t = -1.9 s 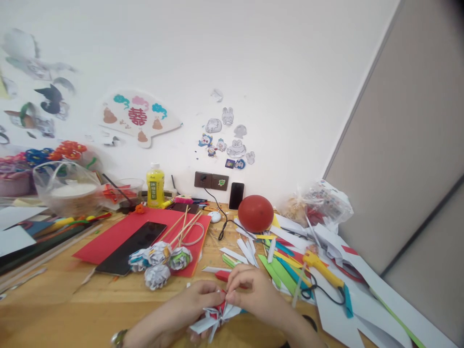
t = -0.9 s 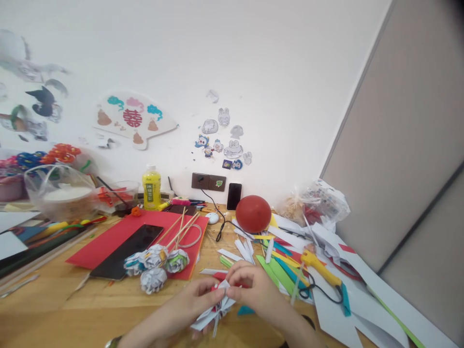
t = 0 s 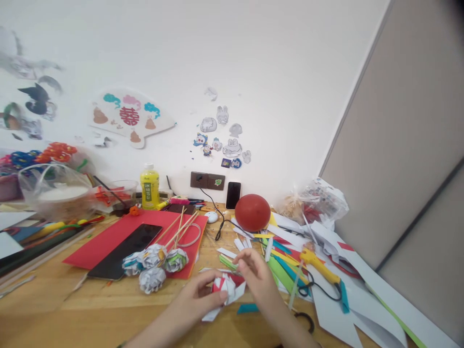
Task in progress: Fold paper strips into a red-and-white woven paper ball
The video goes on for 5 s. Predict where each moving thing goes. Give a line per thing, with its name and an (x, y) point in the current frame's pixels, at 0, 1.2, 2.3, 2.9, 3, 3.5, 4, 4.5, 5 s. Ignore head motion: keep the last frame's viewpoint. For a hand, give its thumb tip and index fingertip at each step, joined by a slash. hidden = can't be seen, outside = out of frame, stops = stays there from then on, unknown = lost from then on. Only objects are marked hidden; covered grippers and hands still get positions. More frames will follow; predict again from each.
red-and-white woven paper ball: (224, 290) (221, 262) (225, 275) (216, 280) (216, 281) (217, 283) (217, 286) (219, 289) (222, 296)
left hand: (233, 295)/(233, 289) (214, 265)/(220, 256) (215, 288)/(220, 284) (221, 294)/(222, 275) (224, 299)/(222, 279) (226, 284)/(222, 281) (227, 285)/(227, 282) (229, 291)/(228, 287) (227, 284)/(231, 287)
right hand: (233, 269)/(234, 266) (233, 268)/(236, 260) (232, 264)/(234, 259) (227, 294)/(222, 280) (225, 296)/(220, 289) (226, 288)/(222, 285) (229, 286)/(225, 293) (228, 283)/(228, 298) (226, 279)/(229, 290)

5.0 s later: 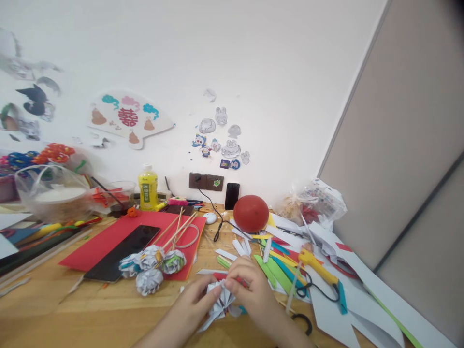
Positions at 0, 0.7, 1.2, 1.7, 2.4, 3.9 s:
red-and-white woven paper ball: (219, 298) (227, 285) (225, 295) (215, 326) (215, 324) (220, 285)
left hand: (225, 285)/(228, 288) (213, 268)/(217, 269) (221, 283)/(218, 277) (220, 306)/(212, 301) (213, 304)/(213, 303) (217, 301)/(224, 267)
right hand: (224, 280)/(226, 292) (240, 262)/(234, 271) (225, 276)/(228, 278) (212, 307)/(216, 302) (212, 304)/(220, 301) (228, 270)/(226, 281)

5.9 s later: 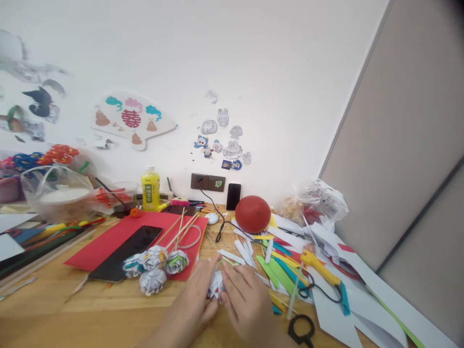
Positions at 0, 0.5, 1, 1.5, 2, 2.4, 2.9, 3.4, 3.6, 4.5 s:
red-and-white woven paper ball: (216, 286) (222, 270) (221, 275) (221, 280) stops
left hand: (206, 292)/(219, 256) (217, 277)/(212, 247) (212, 283)/(219, 256) (211, 289)/(222, 260) (210, 288)/(224, 257) (211, 287)/(223, 256) (218, 281)/(224, 258) (221, 285)/(224, 258) (221, 283)/(224, 257) (209, 292)/(221, 259)
right hand: (227, 291)/(217, 272) (226, 273)/(225, 261) (231, 264)/(232, 264) (234, 272)/(232, 273) (233, 274)/(227, 273) (233, 273)/(227, 273) (235, 272)/(227, 266) (236, 275)/(226, 267) (237, 274)/(231, 258) (236, 283)/(222, 270)

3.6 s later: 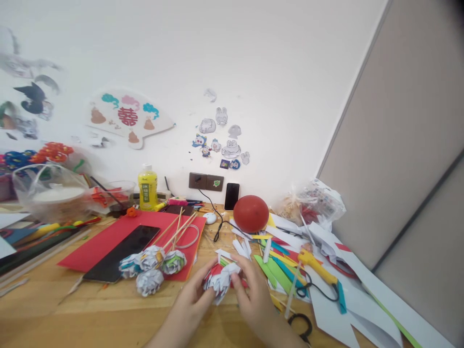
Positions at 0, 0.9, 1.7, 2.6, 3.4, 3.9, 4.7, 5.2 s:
red-and-white woven paper ball: (220, 280) (218, 283) (208, 275) (212, 282) (216, 285) stops
left hand: (219, 284)/(223, 258) (206, 293)/(219, 259) (199, 282)/(209, 256) (218, 277)/(219, 258) (217, 283)/(223, 262) (215, 286)/(218, 263) (203, 295)/(216, 269) (213, 288)/(219, 265)
right hand: (235, 274)/(229, 258) (234, 283)/(220, 270) (220, 294)/(222, 262) (233, 284)/(222, 278) (231, 277)/(231, 288) (231, 281)/(225, 294) (227, 296)/(225, 311) (222, 293)/(232, 307)

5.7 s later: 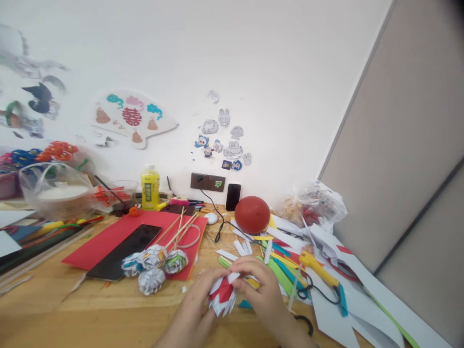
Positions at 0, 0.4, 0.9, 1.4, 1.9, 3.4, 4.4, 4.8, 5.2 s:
red-and-white woven paper ball: (223, 294) (223, 294) (222, 294) (220, 295) (220, 295) (213, 284) (216, 277) (220, 288) (221, 295)
left hand: (214, 301)/(230, 276) (213, 301)/(231, 276) (218, 298)/(232, 280) (214, 296)/(231, 288) (215, 297)/(232, 283) (205, 289)/(220, 270) (217, 282)/(224, 260) (214, 297)/(233, 272) (211, 310)/(231, 284)
right hand: (234, 278)/(230, 274) (232, 277)/(229, 271) (234, 282)/(234, 282) (231, 283)/(228, 293) (233, 281)/(228, 282) (222, 300)/(216, 275) (226, 281)/(226, 261) (229, 282)/(230, 277) (230, 283)/(231, 278)

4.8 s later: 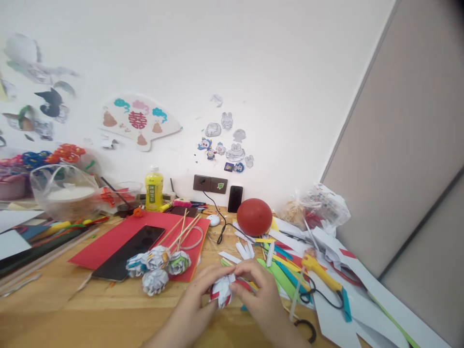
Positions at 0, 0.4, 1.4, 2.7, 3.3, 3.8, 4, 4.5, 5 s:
red-and-white woven paper ball: (223, 290) (224, 296) (223, 298) (220, 293) (221, 295) (220, 295) (219, 300) (218, 299) (217, 295)
left hand: (217, 299)/(236, 274) (214, 312)/(234, 286) (212, 315)/(233, 289) (205, 303)/(228, 285) (207, 305)/(229, 283) (209, 304)/(232, 279) (211, 307)/(237, 287) (211, 306)/(235, 285) (208, 303)/(231, 282)
right hand: (232, 283)/(233, 279) (233, 285)/(234, 279) (233, 283)/(233, 287) (237, 288)/(231, 285) (234, 282)/(227, 287) (232, 279)/(227, 286) (231, 286)/(227, 290) (232, 284)/(226, 291) (235, 288)/(222, 283)

